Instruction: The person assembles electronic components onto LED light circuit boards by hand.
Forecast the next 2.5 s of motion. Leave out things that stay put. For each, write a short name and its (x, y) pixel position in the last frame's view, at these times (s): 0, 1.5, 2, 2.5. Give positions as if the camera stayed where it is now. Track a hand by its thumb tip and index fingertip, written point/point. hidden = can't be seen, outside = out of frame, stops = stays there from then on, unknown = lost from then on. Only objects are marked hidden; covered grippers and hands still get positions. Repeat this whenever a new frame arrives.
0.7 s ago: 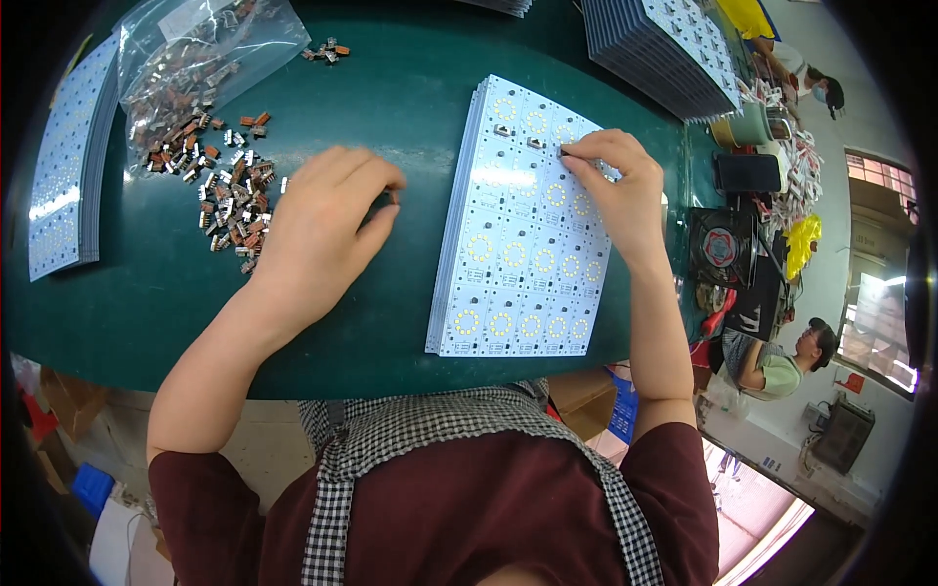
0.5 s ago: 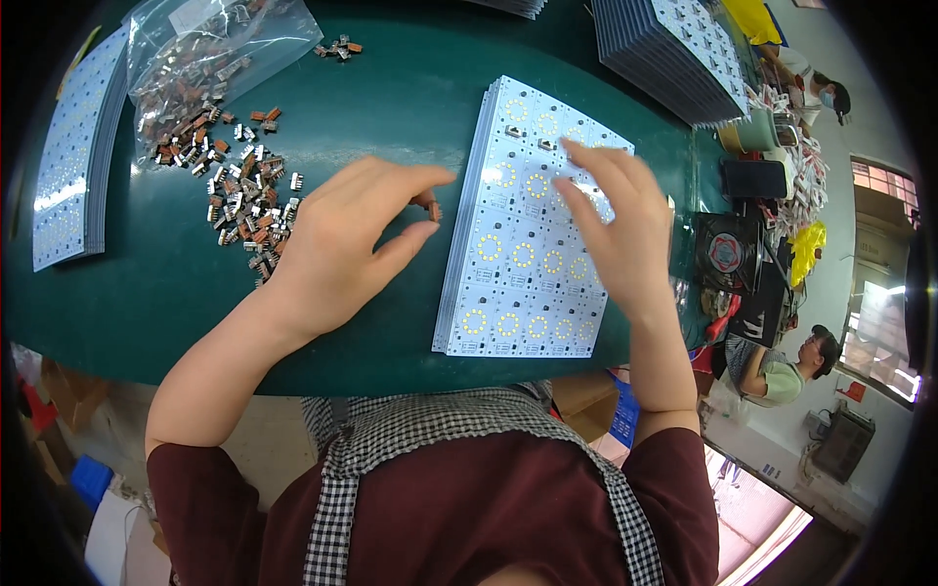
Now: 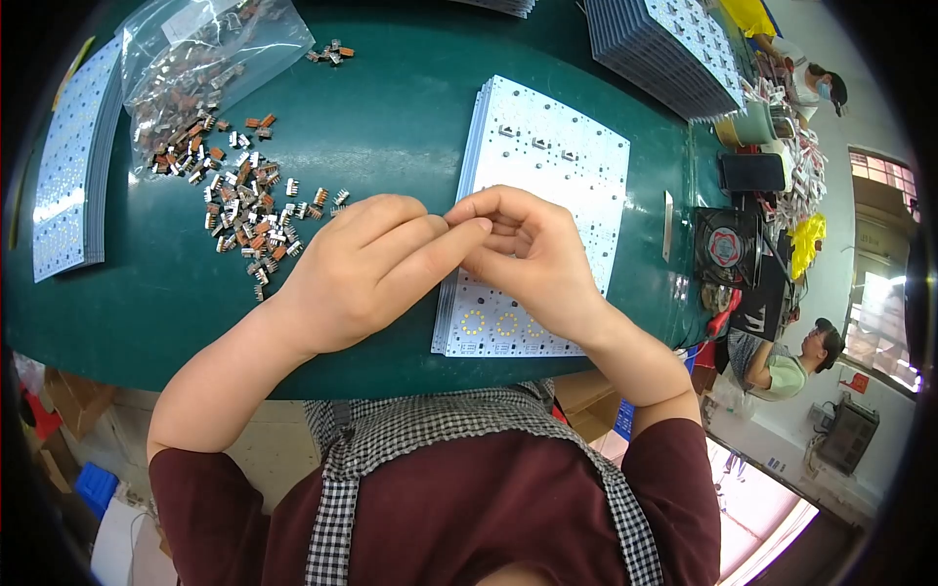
left hand: (428, 262)/(479, 219) (340, 220)/(348, 205) (378, 213)/(389, 188) (390, 221)/(400, 194)
right hand: (452, 244)/(444, 221) (594, 175)/(596, 160) (599, 173)/(600, 161) (603, 176)/(601, 165)

